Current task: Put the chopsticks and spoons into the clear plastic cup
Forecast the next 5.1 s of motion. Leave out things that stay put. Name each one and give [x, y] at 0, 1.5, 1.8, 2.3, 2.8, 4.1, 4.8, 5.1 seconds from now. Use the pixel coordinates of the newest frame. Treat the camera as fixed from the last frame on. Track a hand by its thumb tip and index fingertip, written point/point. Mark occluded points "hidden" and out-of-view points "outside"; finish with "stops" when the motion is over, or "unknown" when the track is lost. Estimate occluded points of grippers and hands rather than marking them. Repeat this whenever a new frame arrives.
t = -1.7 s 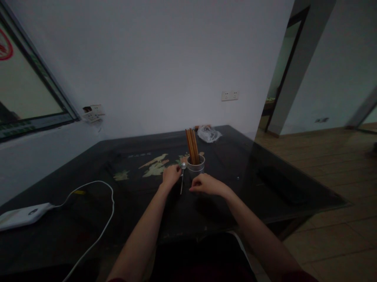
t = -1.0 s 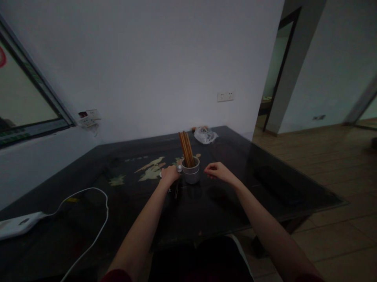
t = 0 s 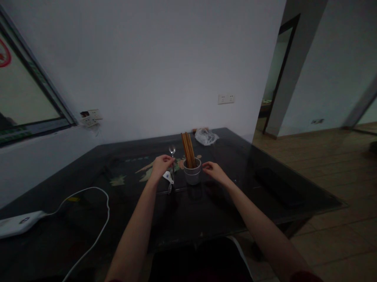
metal spoon: [173, 160] [185, 156] [187, 157] [185, 158] [185, 158] [182, 153] stops
left hand: [175, 159]/[173, 162] [187, 157]/[185, 158] [187, 158]/[185, 159] [186, 158]/[184, 160] [185, 158]/[183, 159] [162, 168]/[165, 172] [161, 169]/[163, 174] [161, 169]/[163, 175]
right hand: [203, 170]/[202, 167] [196, 180]/[198, 166] [195, 181]/[196, 168] [194, 181]/[196, 169] [194, 181]/[196, 169] [168, 184]/[169, 184] [169, 172]/[169, 173] [168, 173]/[170, 173]

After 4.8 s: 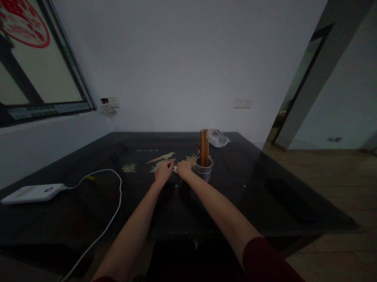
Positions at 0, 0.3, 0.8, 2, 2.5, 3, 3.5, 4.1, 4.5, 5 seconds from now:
metal spoon: [181, 179] [181, 178] [180, 178] hidden [199, 137] [208, 151] [203, 157] stops
left hand: [173, 163]/[175, 168] [174, 163]/[175, 169] [174, 163]/[174, 169] [173, 163]/[173, 169] [182, 163]/[183, 168] [193, 168]/[193, 165] [204, 177]/[198, 163] [205, 179]/[199, 167] stops

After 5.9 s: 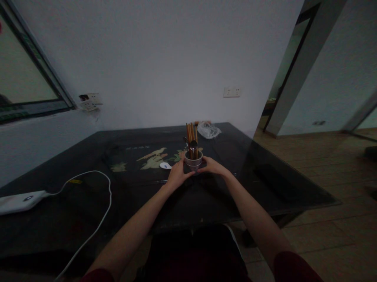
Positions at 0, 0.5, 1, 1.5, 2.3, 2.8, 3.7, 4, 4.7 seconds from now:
white ceramic soup spoon: [166, 166] [166, 166] [173, 168] [169, 167] [170, 168] [170, 168] [171, 167] [170, 168] [181, 138]

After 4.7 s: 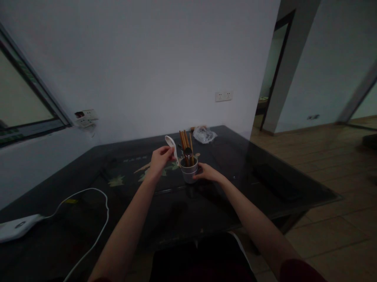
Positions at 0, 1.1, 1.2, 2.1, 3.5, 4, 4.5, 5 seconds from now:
clear plastic cup: [189, 171] [190, 172] [190, 172] [190, 172] [197, 161] [212, 155] [214, 158] [215, 158]
white ceramic soup spoon: [173, 147] [194, 159] [194, 160] [194, 163] [218, 151] stops
left hand: [175, 148]/[175, 151] [191, 162]/[190, 163] [191, 163]/[189, 163] [190, 160]/[188, 161] [190, 169]/[188, 162] [207, 161]/[206, 152] [209, 163]/[206, 154] [212, 165]/[209, 154]
right hand: [193, 179]/[193, 169] [194, 179]/[192, 168] [194, 179]/[192, 168] [193, 180]/[192, 168] [198, 169]/[199, 158] [211, 161]/[213, 152] [213, 162]/[215, 156] [214, 163]/[215, 154]

